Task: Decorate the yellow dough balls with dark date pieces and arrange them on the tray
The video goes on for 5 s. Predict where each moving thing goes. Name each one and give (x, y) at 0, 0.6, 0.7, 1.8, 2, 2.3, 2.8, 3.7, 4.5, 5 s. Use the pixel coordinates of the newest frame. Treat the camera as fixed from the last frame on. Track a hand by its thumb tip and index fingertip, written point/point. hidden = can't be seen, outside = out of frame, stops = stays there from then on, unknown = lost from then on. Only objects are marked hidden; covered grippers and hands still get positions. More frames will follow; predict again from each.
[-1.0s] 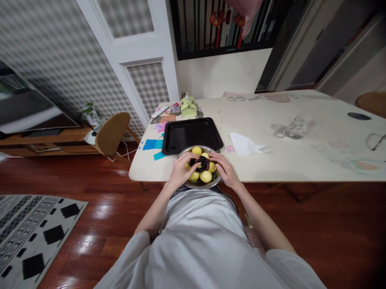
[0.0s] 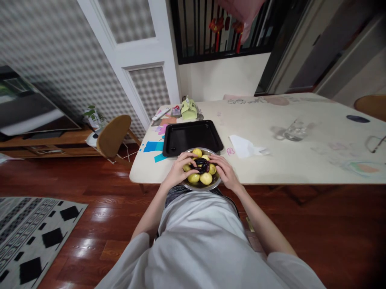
dark date piece: (192, 166) (169, 151) (169, 151) hidden hidden hidden hidden hidden hidden hidden
left hand: (199, 170)/(196, 168) (175, 151)/(177, 150) (172, 151)/(175, 148) (201, 167)/(204, 164) (201, 168)/(204, 163) (185, 154)/(187, 150) (185, 155)/(187, 152) (212, 172)/(210, 162) (209, 170)/(208, 162) (209, 169)/(208, 163)

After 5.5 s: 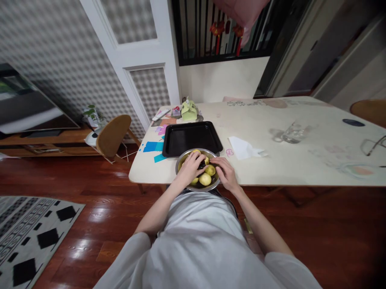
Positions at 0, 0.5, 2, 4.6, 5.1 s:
steel bowl: (198, 170) (198, 170) (198, 170) (210, 128) (208, 125)
yellow ball: hidden hidden hidden (194, 125) (173, 140)
bunch of dark date pieces: (201, 164) (176, 142) (170, 150) stops
left hand: (207, 166)/(207, 162) (180, 142)/(178, 141) (199, 179)/(199, 168) unknown
right hand: (216, 167)/(209, 163) (216, 167)/(209, 163) (216, 167)/(209, 164) (223, 124)/(223, 131) (217, 119)/(221, 124)

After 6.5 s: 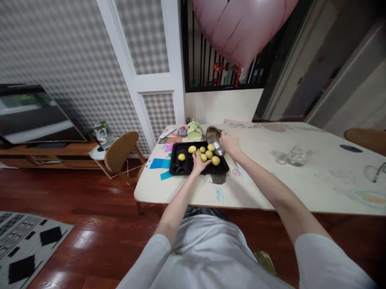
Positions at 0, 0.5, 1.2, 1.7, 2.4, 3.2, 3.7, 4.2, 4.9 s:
steel bowl: (215, 140) (226, 157) (203, 197) stops
yellow ball: hidden hidden (200, 177) (200, 191) (200, 191) (200, 191) (200, 191) (200, 191) (199, 188)
yellow ball: (215, 161) (215, 161) (215, 161) (215, 161) (215, 161) (206, 159) (208, 161) (212, 193) (210, 192)
left hand: (212, 161)/(199, 149) (206, 160)/(206, 153) (201, 182)/(205, 174) (198, 196)/(208, 188) (169, 224)/(168, 227) (169, 214)/(172, 210) (171, 220)/(170, 218) (167, 229)/(166, 231) (200, 194)/(204, 184)
right hand: (222, 137)/(223, 132) (245, 153)/(244, 154) (214, 184)/(210, 185) (213, 182)/(211, 182) (208, 175)/(206, 172) (206, 160)/(204, 155) (205, 165)/(204, 157) (212, 199)/(206, 190) (213, 196)/(203, 189)

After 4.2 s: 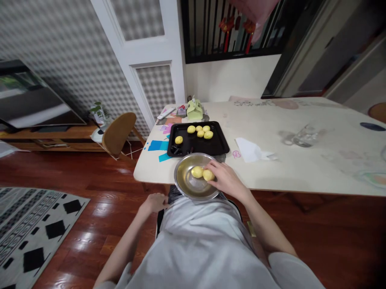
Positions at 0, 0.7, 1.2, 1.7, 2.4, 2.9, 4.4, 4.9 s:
yellow ball: (179, 140) (179, 140) (179, 140) (180, 139) (187, 164) (188, 170) (187, 173) (187, 173)
yellow ball: (209, 135) (209, 135) (209, 135) (209, 135) (209, 135) (209, 135) (206, 137) (203, 165)
left hand: (168, 204)/(166, 205) (199, 174)/(202, 165) (198, 170)/(200, 163) (181, 143)/(184, 136) (188, 168)/(189, 162) (186, 174)/(191, 168) (194, 175)/(198, 167) (194, 175)/(198, 167)
right hand: (209, 179)/(204, 170) (211, 176)/(202, 170) (213, 175)/(208, 168) (217, 174)/(208, 165) (218, 172)/(208, 167) (217, 173)/(208, 167) (207, 141)/(203, 135) (204, 170)/(199, 162)

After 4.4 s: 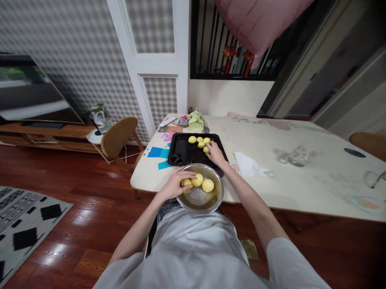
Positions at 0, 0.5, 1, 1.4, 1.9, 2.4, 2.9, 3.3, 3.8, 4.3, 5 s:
yellow ball: (206, 149) (205, 177) (192, 196) stops
yellow ball: (201, 144) (201, 144) (201, 144) (201, 144) (201, 144) (203, 145) (207, 169) (211, 185) (206, 182) stops
left hand: (192, 187)/(197, 179) (192, 186)/(197, 178) (191, 185)/(198, 179) (194, 190)/(200, 181) (195, 201)/(198, 190) (196, 201)/(194, 191) (197, 196)/(196, 186) (201, 185)/(209, 174) (198, 182)/(203, 176) (194, 154)/(201, 150) (194, 144)/(198, 137)
right hand: (207, 153)/(203, 147) (204, 182)/(199, 174) (196, 201)/(190, 196) (199, 198)/(195, 195) (208, 153)/(202, 149) (205, 147)/(199, 145) (207, 173)/(206, 166) (212, 188)/(209, 183) (209, 187)/(207, 183) (218, 185)/(209, 178) (215, 186)/(207, 178)

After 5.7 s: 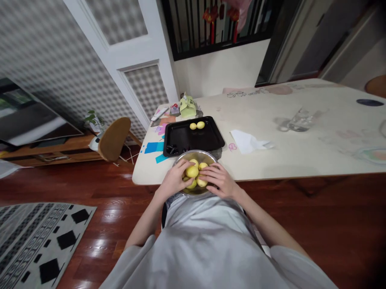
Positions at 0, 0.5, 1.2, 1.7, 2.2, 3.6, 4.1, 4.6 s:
yellow ball: (202, 181) (205, 181) (206, 180) (207, 180) (207, 182) (211, 182) (211, 182) hidden
yellow ball: (201, 125) (201, 125) (201, 125) (201, 125) (201, 125) (201, 126) (197, 130) (204, 182)
right hand: (205, 188)/(196, 180) (210, 181)/(205, 180) (210, 178)/(205, 178) (210, 179)/(206, 178) (212, 179)/(210, 183) (204, 130)/(200, 123) (198, 135)/(194, 127) (202, 191)/(197, 179)

